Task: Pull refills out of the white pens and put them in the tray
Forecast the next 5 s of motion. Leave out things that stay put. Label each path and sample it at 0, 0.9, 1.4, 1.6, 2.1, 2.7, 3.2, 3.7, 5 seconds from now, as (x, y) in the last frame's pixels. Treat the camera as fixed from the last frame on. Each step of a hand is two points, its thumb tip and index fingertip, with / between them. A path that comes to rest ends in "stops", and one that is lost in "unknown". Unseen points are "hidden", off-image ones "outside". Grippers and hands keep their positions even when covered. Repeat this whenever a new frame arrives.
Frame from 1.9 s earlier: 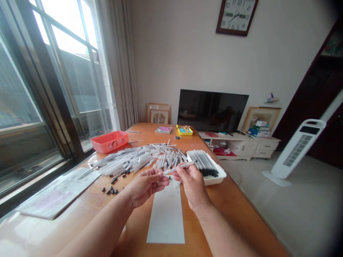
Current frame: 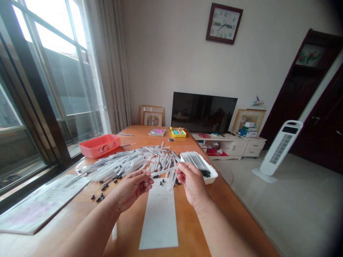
white pen with black end: (166, 171) (194, 163) hidden hidden hidden hidden hidden hidden hidden
white pen barrel: hidden hidden hidden hidden hidden (167, 174) (164, 177) (163, 178) (179, 169)
thin ink refill: hidden hidden hidden hidden hidden hidden hidden (125, 171) (146, 170)
left hand: (151, 175)/(151, 175) (147, 171)/(146, 172) (131, 164)/(130, 165) (122, 165)/(120, 165) (122, 177)/(123, 177) (140, 176)/(139, 177) (130, 170)/(129, 170) (119, 177)/(121, 178) (129, 175)/(129, 177)
right hand: (180, 164)/(179, 166) (202, 166)/(202, 165) (204, 162)/(204, 158) (193, 164)/(191, 160) (177, 172)/(173, 169) (170, 177)/(166, 166) (166, 180)/(165, 181) (167, 181)/(164, 181) (184, 171)/(180, 168)

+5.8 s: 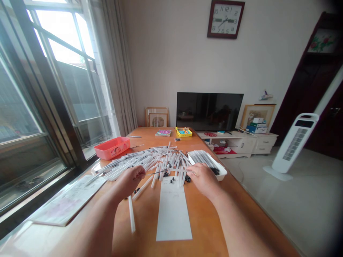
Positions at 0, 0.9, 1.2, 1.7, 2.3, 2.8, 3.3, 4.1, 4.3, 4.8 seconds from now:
white pen barrel: (183, 170) (171, 179) (170, 178) (178, 173) (174, 175) (172, 175) (171, 176) (168, 180) stops
small black end plug: hidden hidden hidden hidden hidden (141, 183) (145, 178) (152, 168) stops
left hand: (142, 176)/(144, 177) (151, 167)/(148, 168) (156, 169)/(157, 164) (139, 179)/(140, 179) (137, 188)/(140, 186) (136, 186)/(139, 183) unknown
right hand: (190, 172)/(186, 170) (175, 184)/(173, 182) (174, 184)/(173, 185) (178, 176)/(177, 178) (176, 179)/(175, 180) (176, 180)/(175, 183) (174, 182)/(173, 184) (172, 184)/(168, 184) stops

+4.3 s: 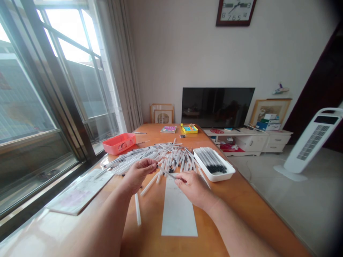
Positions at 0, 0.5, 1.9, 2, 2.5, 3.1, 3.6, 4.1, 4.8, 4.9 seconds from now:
white pen barrel: (174, 176) (174, 176) (169, 170) (169, 170) (167, 170) (168, 169) stops
left hand: (158, 165)/(157, 166) (158, 165)/(158, 166) (157, 162)/(158, 164) (157, 162)/(158, 164) (156, 161)/(157, 163) (156, 161)/(158, 160) stops
right hand: (177, 181)/(173, 180) (177, 181)/(173, 180) (175, 176)/(176, 176) (175, 175)/(177, 178) (175, 174)/(176, 177) (178, 170)/(176, 180) (179, 169)/(179, 178) (179, 168)/(178, 174) (179, 168)/(178, 177) (178, 169)/(178, 178)

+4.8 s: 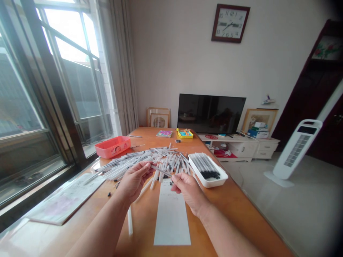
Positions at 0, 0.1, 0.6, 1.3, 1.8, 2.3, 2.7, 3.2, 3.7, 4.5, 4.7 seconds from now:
white pen barrel: (163, 171) (164, 172) (165, 173) (165, 178) (176, 177) (179, 175) (178, 175) (179, 175) (180, 174) (180, 171) (180, 171)
clear pen cap: hidden hidden hidden hidden hidden hidden hidden (149, 175) (157, 165) (165, 173) (166, 174)
left hand: (151, 165)/(152, 164) (151, 165)/(152, 164) (152, 166)/(154, 166) (157, 168)/(158, 172) (143, 171)/(145, 164) (152, 172)/(155, 167) (156, 175)/(157, 175) (147, 177)/(149, 176) (156, 168)/(156, 167) (164, 171)/(163, 174) (168, 175)/(169, 175)
right hand: (174, 174)/(173, 183) (174, 175)/(173, 183) (177, 172)/(174, 185) (168, 184)/(167, 187) (175, 177)/(174, 182) (177, 175)/(176, 180) (177, 175)/(176, 182) (177, 175)/(176, 181) (181, 171)/(181, 173) (183, 169)/(182, 169) (183, 168)/(181, 169)

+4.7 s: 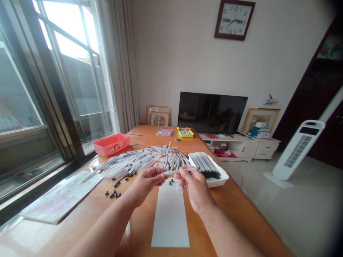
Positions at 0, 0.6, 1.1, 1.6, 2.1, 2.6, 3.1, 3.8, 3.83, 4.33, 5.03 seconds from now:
white pen barrel: (180, 171) (179, 172) (180, 173) (180, 172) (179, 171) (179, 170) (178, 171) (209, 163) (209, 163) hidden hidden
left hand: (167, 174)/(168, 174) (168, 178)/(170, 177) (168, 179)/(171, 177) (168, 179)/(170, 178) (169, 178)/(169, 178) (169, 176)/(168, 177) (168, 177)/(168, 175) (155, 167)/(154, 167) (155, 167)/(154, 167) (149, 164)/(148, 165) (152, 180)/(149, 182)
right hand: (182, 168)/(181, 169) (182, 168)/(181, 170) (181, 169)/(181, 170) (182, 169)/(182, 170) (179, 169)/(178, 171) (183, 168)/(182, 167) (194, 161)/(190, 163) (221, 166)/(220, 165) (220, 167)/(219, 166) (219, 168)/(217, 166) (198, 165)/(196, 164)

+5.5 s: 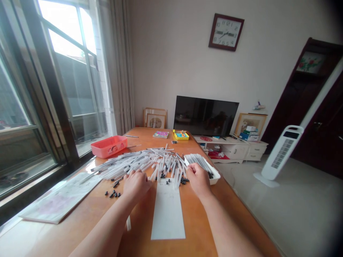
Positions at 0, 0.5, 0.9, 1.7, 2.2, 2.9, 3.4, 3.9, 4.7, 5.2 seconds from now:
white pen barrel: (152, 176) (155, 169) (142, 161) (138, 157) (137, 156) (137, 156) (136, 156) (136, 157) (133, 158) (133, 159)
bunch of white pen barrels: (169, 163) (169, 163) (169, 163) (169, 163) (169, 163) (167, 164) (158, 166) (148, 165) (144, 161) (144, 161)
left hand: (148, 181)/(146, 185) (158, 176)/(156, 181) (143, 165)/(142, 166) (138, 162)/(138, 163) stops
right hand: (190, 169)/(187, 170) (182, 172)/(179, 173) (179, 175)/(177, 169) (171, 157)/(174, 155) (173, 157)/(176, 155) (172, 162)/(176, 157) (164, 167)/(166, 162) (150, 174)/(153, 167) (157, 170)/(155, 164) (179, 188)/(179, 178)

